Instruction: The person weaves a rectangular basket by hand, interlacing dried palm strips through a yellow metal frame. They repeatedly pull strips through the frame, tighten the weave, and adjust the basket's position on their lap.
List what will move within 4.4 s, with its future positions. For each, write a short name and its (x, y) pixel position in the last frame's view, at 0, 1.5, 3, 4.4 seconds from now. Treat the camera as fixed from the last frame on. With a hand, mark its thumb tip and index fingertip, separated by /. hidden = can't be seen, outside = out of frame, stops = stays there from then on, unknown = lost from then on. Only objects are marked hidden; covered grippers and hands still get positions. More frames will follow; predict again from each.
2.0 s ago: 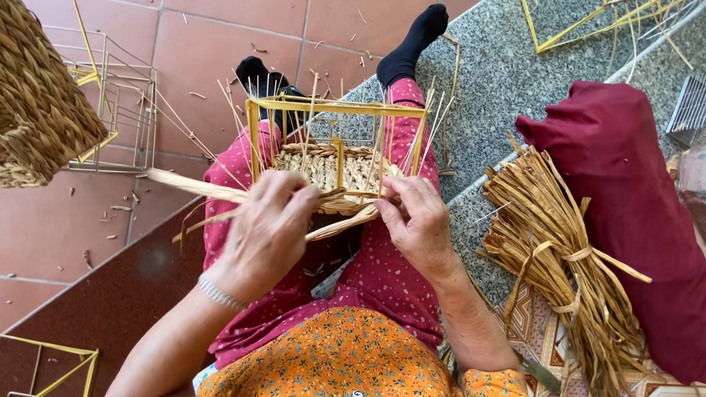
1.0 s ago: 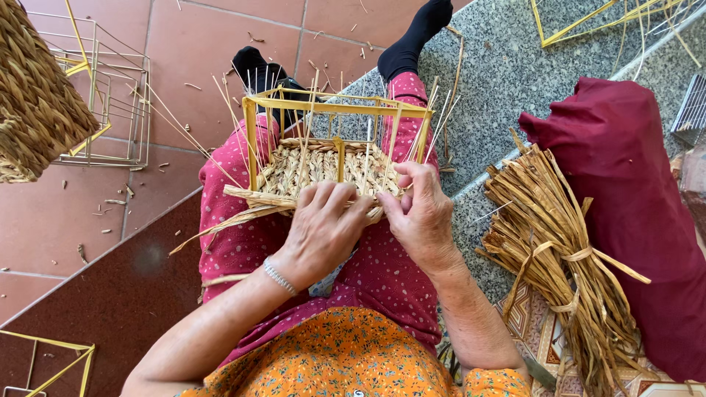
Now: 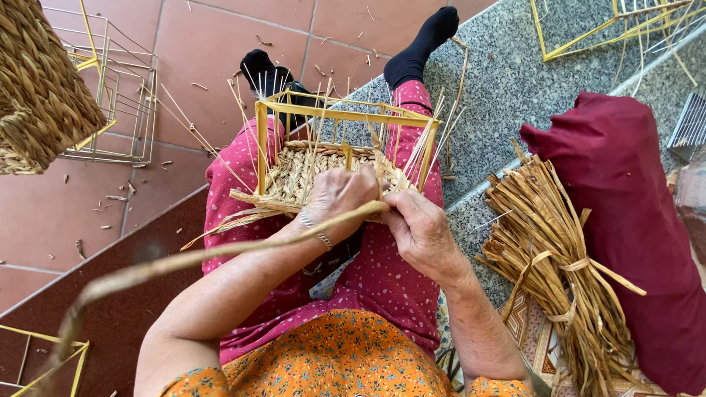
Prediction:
left hand: (375, 190)/(356, 186) (333, 234)/(332, 224) (329, 187)/(338, 169) (212, 197)/(220, 196)
right hand: (384, 211)/(383, 203) (361, 199)/(349, 188) (339, 203)/(349, 193) (342, 228)/(344, 198)

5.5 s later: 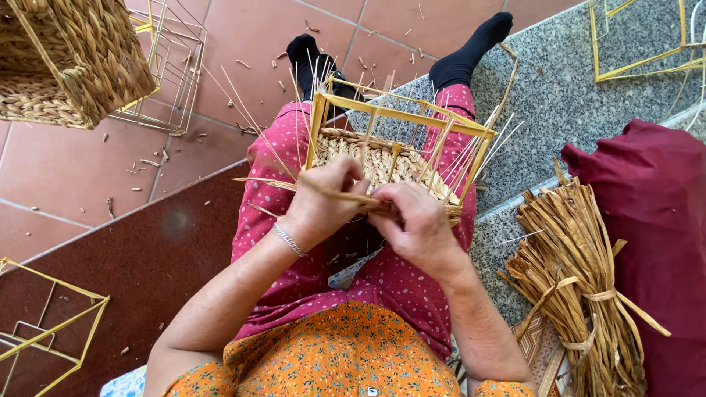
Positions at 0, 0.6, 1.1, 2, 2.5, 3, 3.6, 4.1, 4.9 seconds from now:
partly woven basket with yellow frame: (388, 158) (387, 156) (390, 156) (391, 158) (401, 159) (404, 156) (404, 158) (390, 153) (397, 143)
left hand: (367, 180)/(354, 180) (368, 229)/(368, 219) (331, 216)/(341, 179) (333, 229)/(333, 218) (329, 198)/(339, 181) (356, 178)/(353, 166) (328, 208)/(324, 178) (312, 189)/(300, 190) (325, 182)/(321, 181)
right hand: (373, 215)/(378, 198) (379, 213)/(380, 192) (373, 208)/(367, 199) (362, 197)/(355, 185) (364, 196)/(363, 187) (377, 197)/(369, 187) (362, 206)/(363, 197) (465, 186)/(472, 183) (546, 210)/(547, 210)

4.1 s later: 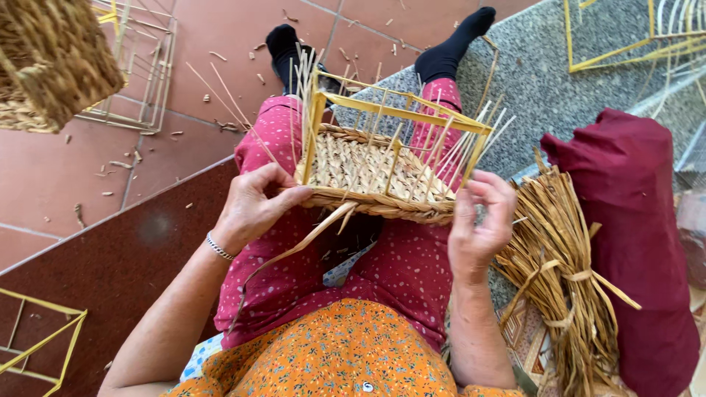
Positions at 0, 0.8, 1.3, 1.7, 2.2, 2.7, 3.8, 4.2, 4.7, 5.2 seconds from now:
partly woven basket with yellow frame: (386, 154) (391, 143) (390, 134) (425, 136) (384, 139) (384, 139) (389, 138) (389, 142) (394, 142) (384, 143)
dried palm strip: hidden hidden hidden (506, 203) (322, 256) (318, 244) (179, 215) (275, 197) (270, 185) hidden
left hand: (307, 191)/(295, 192) (320, 184)/(316, 182) (312, 184)/(307, 185) (359, 200)/(352, 174) (212, 226)/(217, 225) (241, 236)/(241, 225) (158, 216)/(141, 207) (361, 192)/(357, 179) (352, 217)/(345, 198) (286, 190)/(288, 174)
right hand: (461, 187)/(468, 184) (536, 208)/(536, 208) (563, 226)/(572, 227) (507, 225)/(527, 233) (352, 240)/(357, 233) (331, 249)/(325, 230) (370, 174)/(372, 158) (371, 196)/(370, 191) (367, 170)/(373, 145) (366, 206)/(346, 176)

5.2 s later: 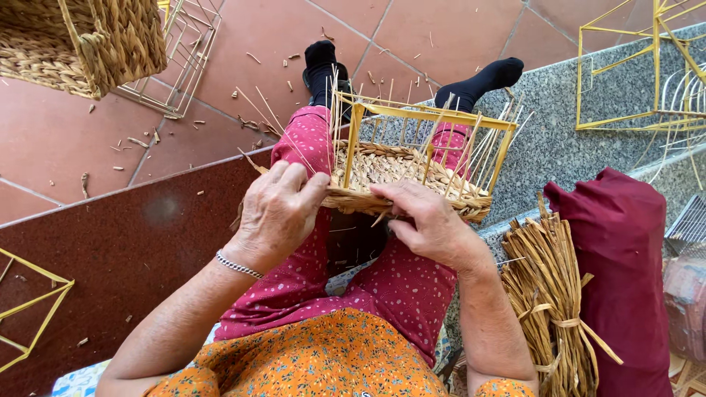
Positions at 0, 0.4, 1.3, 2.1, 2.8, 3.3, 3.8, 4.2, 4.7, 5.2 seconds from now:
partly woven basket with yellow frame: (419, 163) (422, 166) (425, 170) (424, 168) (446, 176) (429, 161) (422, 163) stops
dried palm strip: hidden hidden hidden hidden hidden (342, 238) (293, 211) (256, 191) (270, 185) (283, 184)
left hand: (316, 191)/(322, 177) (351, 214)/(361, 197) (343, 205)/(342, 177) (337, 201)/(333, 198) (348, 205)/(349, 189) (318, 231)/(326, 221) unknown
right hand: (390, 219)/(377, 187) (380, 200)/(380, 190) (371, 209)/(371, 200) (494, 227)/(498, 226) (548, 260)/(548, 260) (377, 252)/(377, 241) (381, 198)/(395, 182) (378, 213)/(382, 208) (383, 197)/(388, 195) (373, 195)/(360, 183)

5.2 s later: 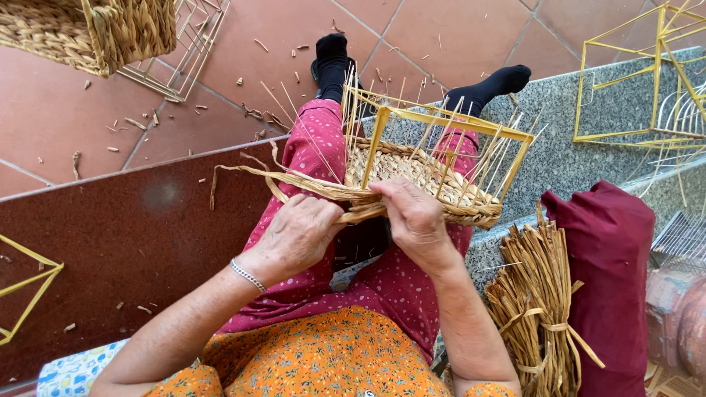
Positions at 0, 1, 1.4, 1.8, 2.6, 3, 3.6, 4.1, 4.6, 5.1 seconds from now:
partly woven basket with yellow frame: (432, 168) (435, 175) (434, 177) (430, 174) (427, 170) (423, 168) (421, 171) (425, 151) (390, 163) (391, 175)
left hand: (342, 223)/(334, 220) (359, 185)/(369, 180) (358, 180)/(366, 168) (340, 189)/(342, 166) (181, 148)/(211, 156) (288, 216)/(274, 198) (333, 180)/(329, 173) (304, 203)/(300, 186) (310, 183)/(296, 156) (345, 231)/(337, 230)
right hand: (383, 198)/(372, 185) (367, 189)/(370, 177) (353, 194)/(362, 191) (358, 187)/(364, 184) (351, 181)/(359, 177) (349, 182)/(358, 170) (352, 191)/(353, 174) (437, 169)/(432, 153) (473, 205)/(474, 186) (457, 220)/(459, 206)

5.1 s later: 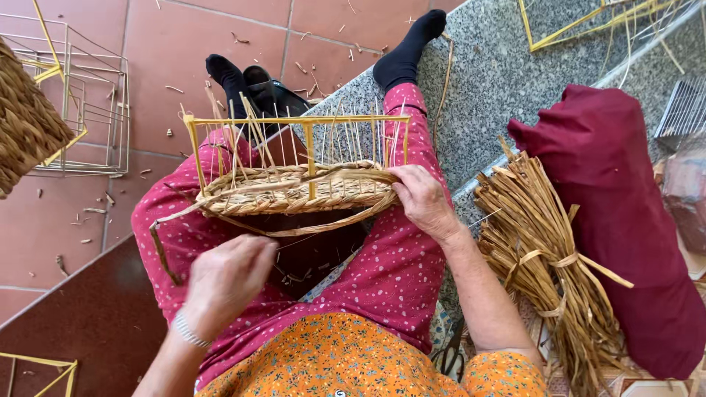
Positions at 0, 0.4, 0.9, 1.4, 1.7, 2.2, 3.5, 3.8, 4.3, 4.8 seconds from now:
left hand: (269, 247)/(264, 248) (376, 196)/(376, 174) (383, 193)/(383, 178) (370, 217)/(372, 193) (347, 202)/(355, 188) (385, 228)/(377, 214) (352, 182)/(357, 189) (366, 219)/(366, 196) (336, 210)/(334, 197) (314, 193)/(320, 184)
right hand: (394, 185)/(388, 171) (398, 187)/(394, 181) (398, 186)/(393, 181) (392, 190)/(388, 184) (393, 184)/(394, 181) (388, 180)/(379, 176) (382, 191)/(379, 179) (375, 191)/(374, 185) (368, 182)/(376, 175) (363, 206)/(359, 187)

